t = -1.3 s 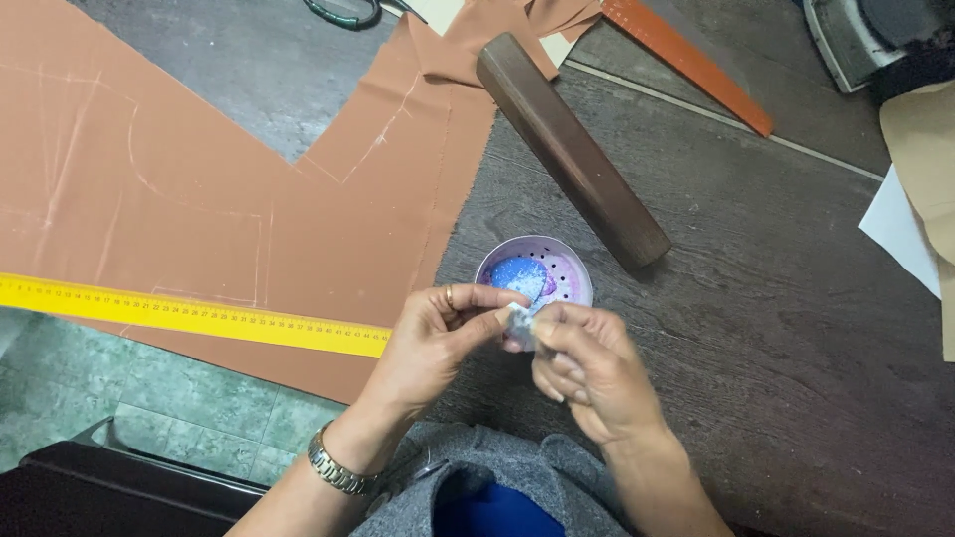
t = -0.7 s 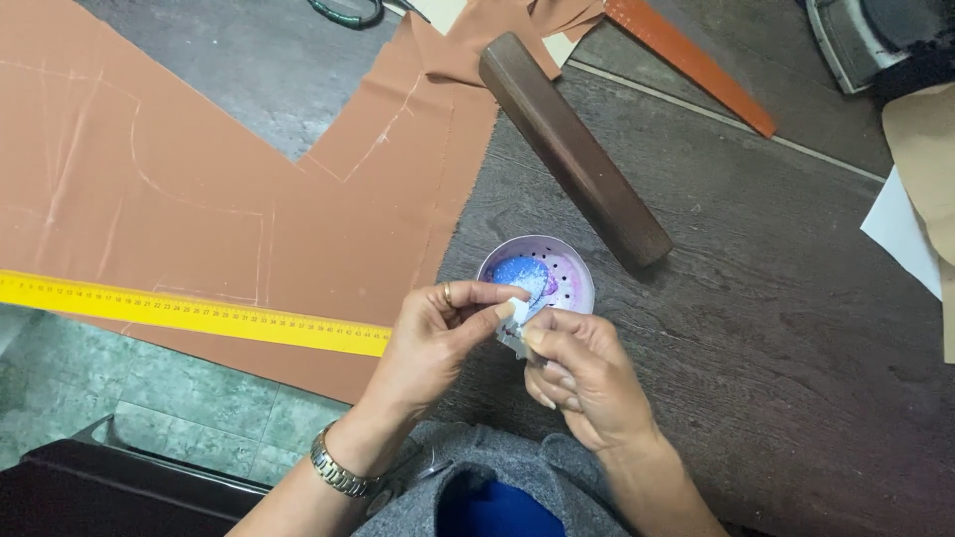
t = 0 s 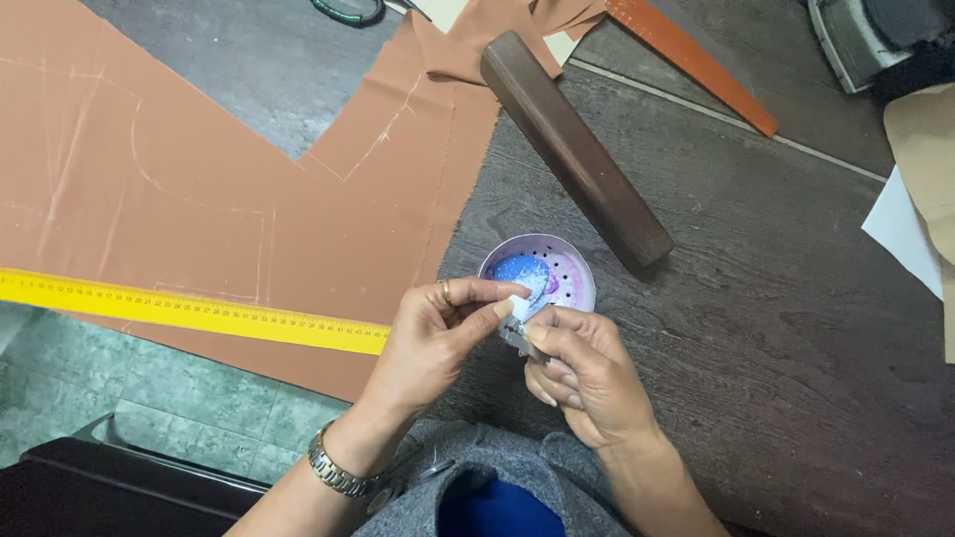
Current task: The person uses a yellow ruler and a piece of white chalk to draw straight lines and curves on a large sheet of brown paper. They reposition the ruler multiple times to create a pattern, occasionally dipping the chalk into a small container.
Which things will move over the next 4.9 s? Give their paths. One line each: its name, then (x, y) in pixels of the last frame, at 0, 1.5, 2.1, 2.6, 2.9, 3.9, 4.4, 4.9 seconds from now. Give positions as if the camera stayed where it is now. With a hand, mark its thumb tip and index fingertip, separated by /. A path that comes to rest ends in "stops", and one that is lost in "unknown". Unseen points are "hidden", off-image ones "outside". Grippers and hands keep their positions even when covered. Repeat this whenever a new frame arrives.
long yellow ruler: (187, 312) (187, 312) (187, 312) (187, 312) (187, 312) (187, 312) (193, 311) (228, 309)
small white tailor's chalk: (518, 306) (517, 314) (515, 317) (512, 316) (508, 302) (472, 301) (382, 320) (405, 326)
small metal razor blade: (515, 336) (521, 336) (513, 346) (515, 338) (542, 312) (527, 312) stops
left hand: (511, 306)/(525, 293) (509, 312)/(525, 304) (505, 315)/(521, 308) (505, 314)/(520, 307) (492, 305)/(511, 290) (355, 276)/(362, 292) outside outside
right hand: (530, 326)/(533, 350) (533, 324)/(536, 348) (523, 334)/(529, 355) (530, 326)/(530, 346) (556, 310)/(547, 334) (470, 307)/(475, 303) (384, 320)/(384, 325) (400, 327)/(403, 333)

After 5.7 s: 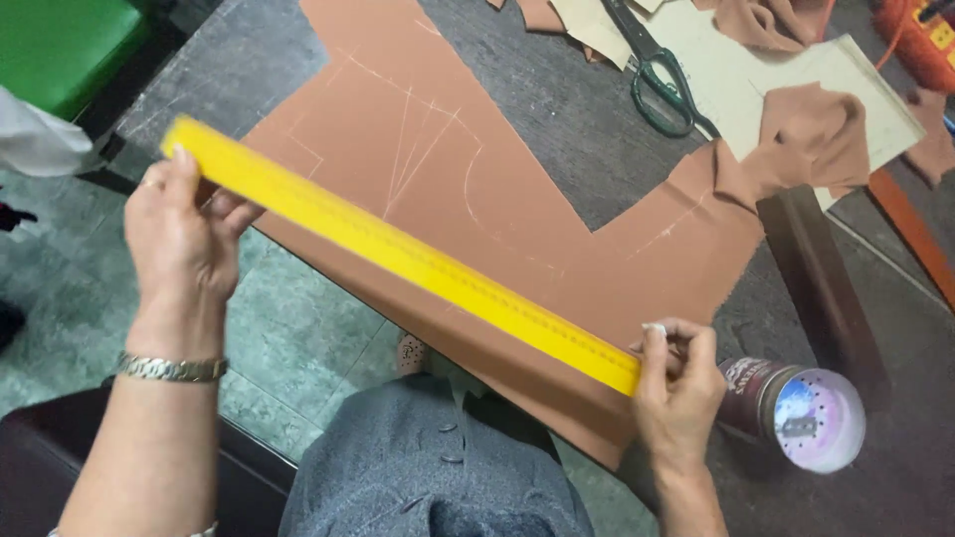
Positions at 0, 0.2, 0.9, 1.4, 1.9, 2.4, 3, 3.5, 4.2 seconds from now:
long yellow ruler: (403, 257) (303, 217) (506, 301) (516, 314) (515, 318) (516, 318) (518, 316) (524, 310) (513, 303)
small white tailor's chalk: (654, 327) (580, 334) (625, 241) (591, 244) (583, 248) (576, 253) (566, 258) (565, 257) (610, 266)
left hand: (181, 148)/(193, 176) (190, 145)/(216, 140) (523, 330)/(510, 292) (527, 333)/(513, 299) (528, 335)/(513, 301) (529, 334)/(514, 300) (529, 335)/(515, 302) (532, 331)/(517, 301) (521, 323)/(505, 292)
right hand: (654, 331)/(658, 333) (578, 342)/(574, 336) (625, 241)/(627, 235) (591, 245)/(592, 240) (583, 248)/(583, 245) (578, 251)/(577, 250) (571, 256)/(568, 254) (569, 254)/(566, 253) (617, 267)/(616, 267)

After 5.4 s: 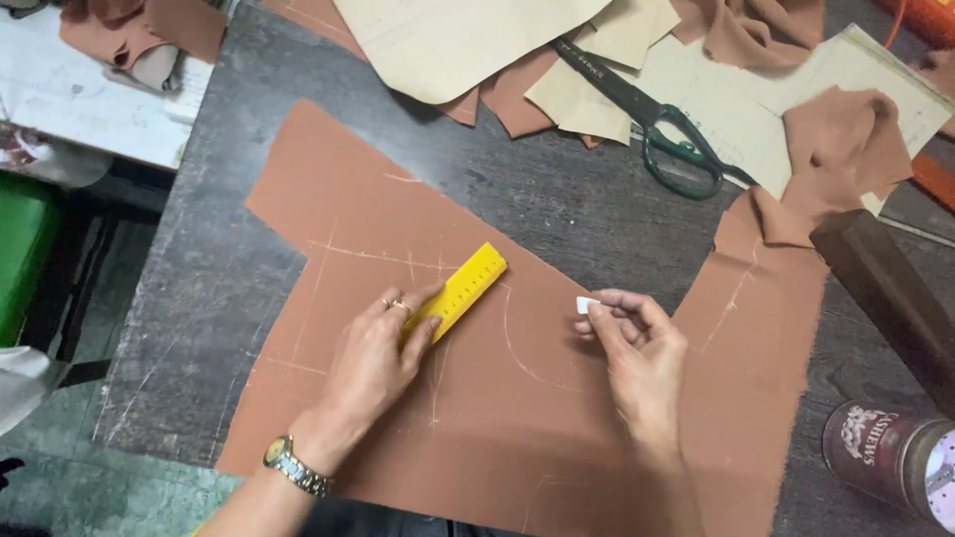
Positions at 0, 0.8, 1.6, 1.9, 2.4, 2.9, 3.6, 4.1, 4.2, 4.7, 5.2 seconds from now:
long yellow ruler: (452, 298) (486, 304) (487, 302) (486, 300) (488, 302) (488, 301) (487, 303) (456, 312) (467, 312) (477, 314) (477, 312)
small white tailor's chalk: (586, 304) (555, 264) (547, 259) (543, 259) (540, 259) (529, 263) (519, 263) (561, 265) (564, 255) (554, 243) (544, 255)
left hand: (435, 325)/(444, 291) (478, 337)/(467, 296) (476, 337)/(468, 296) (477, 338)/(467, 297) (480, 337)/(469, 299) (480, 337)/(470, 296) (480, 338)/(468, 300) (450, 344)/(438, 308) (459, 349)/(448, 311) (468, 352)/(456, 312) (468, 347)/(457, 310)
right hand: (594, 307)/(600, 295) (560, 264)/(565, 260) (549, 261)/(559, 266) (544, 260)/(547, 259) (539, 260)/(542, 260) (531, 264)/(531, 262) (521, 266)/(521, 262) (567, 268)/(564, 260) (570, 256)/(564, 247) (554, 251)/(556, 244) (545, 255)/(545, 248)

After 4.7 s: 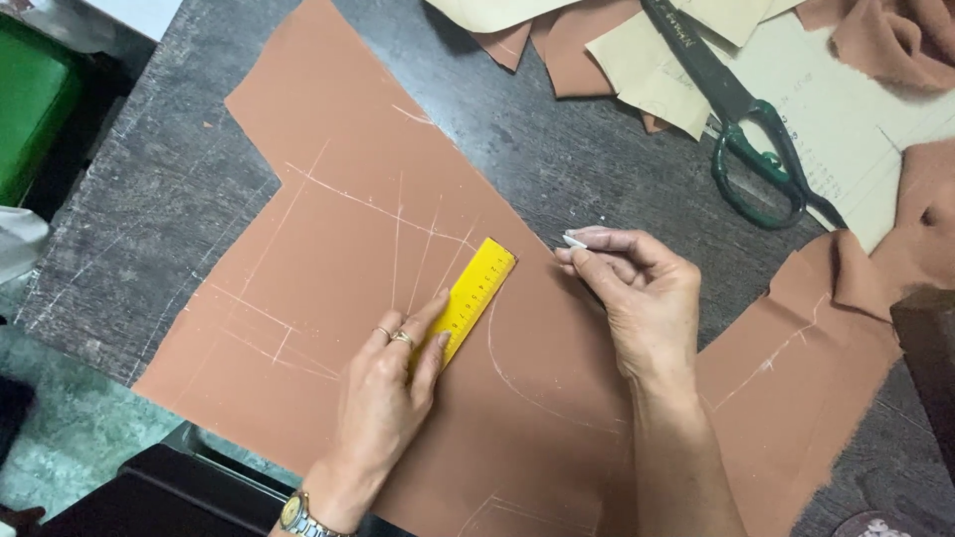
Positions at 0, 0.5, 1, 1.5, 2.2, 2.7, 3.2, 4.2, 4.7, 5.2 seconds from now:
long yellow ruler: (464, 301) (465, 299) (468, 299) (468, 300) (432, 283) (452, 290) (453, 292) (408, 284) (433, 289) (436, 289)
small white tailor's chalk: (575, 242) (559, 253) (531, 251) (515, 252) (519, 239) (517, 237) (500, 236) (521, 224) (493, 193) (488, 201)
left hand: (441, 341)/(440, 292) (443, 337)/(442, 290) (443, 338)/(445, 291) (441, 333)/(445, 291) (413, 319)/(420, 276) (424, 325)/(431, 282) (427, 326)/(433, 284) (388, 318)/(387, 277) (412, 327)/(410, 282) (418, 328)/(413, 283)
right hand: (572, 251)/(577, 243) (560, 253)/(563, 245) (532, 250)/(534, 252) (524, 254)/(521, 251) (528, 243)/(523, 228) (517, 237)/(519, 234) (510, 234)/(503, 232) (520, 229)/(520, 224) (500, 189)/(497, 191) (488, 200)/(492, 198)

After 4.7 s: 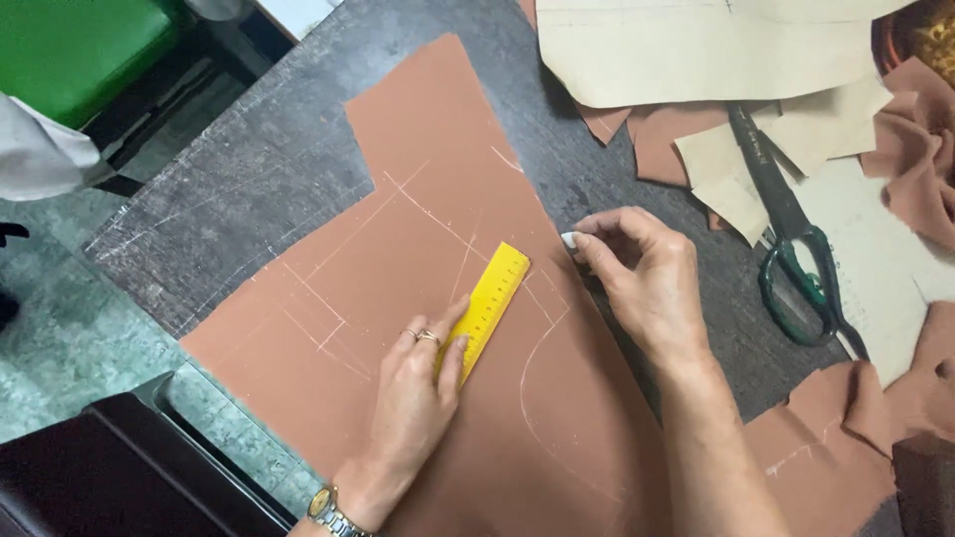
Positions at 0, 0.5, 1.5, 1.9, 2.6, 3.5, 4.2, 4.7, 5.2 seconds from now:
long yellow ruler: (483, 310) (486, 311) (482, 309) (451, 298) (458, 291) (461, 294) (436, 276) stops
small white tailor's chalk: (570, 240) (560, 245) (552, 268) (550, 243) (520, 235) (507, 241) (523, 222) (507, 221) (483, 222)
left hand: (456, 341)/(463, 298) (460, 343)/(465, 300) (457, 334)/(459, 295) (427, 329)/(430, 288) (431, 325)/(435, 283) (432, 322)/(439, 285) (410, 308)/(419, 270) stops
right hand: (576, 238)/(574, 239) (560, 245)/(564, 244) (560, 273)/(557, 269) (549, 245)/(549, 240) (520, 233)/(528, 237) (515, 244)/(518, 240) (531, 225)/(528, 217) (514, 220)/(512, 212) (491, 231)/(489, 221)

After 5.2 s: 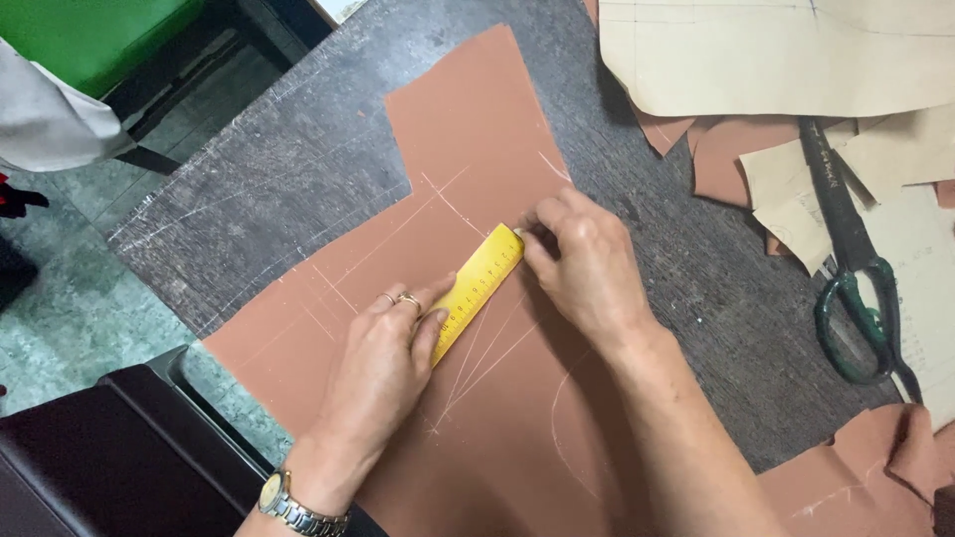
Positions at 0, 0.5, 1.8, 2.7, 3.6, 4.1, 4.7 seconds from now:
long yellow ruler: (472, 291) (422, 256) (451, 277) (428, 258) (394, 231) (410, 233) (414, 234)
small white tailor's chalk: (519, 233) (561, 228) (505, 228) (504, 203) (521, 187) (491, 177) (455, 167)
left hand: (439, 319)/(452, 284) (395, 294)/(403, 252) (420, 305)/(429, 265) (391, 288)/(406, 249) (364, 259)/(378, 226) (373, 258)/(387, 224) (377, 259)/(392, 226)
right hand: (528, 243)/(526, 233) (569, 233)/(570, 220) (516, 231)/(520, 234) (506, 205)/(509, 204) (530, 195)/(529, 179) (495, 176)/(497, 178) (463, 169)/(464, 173)

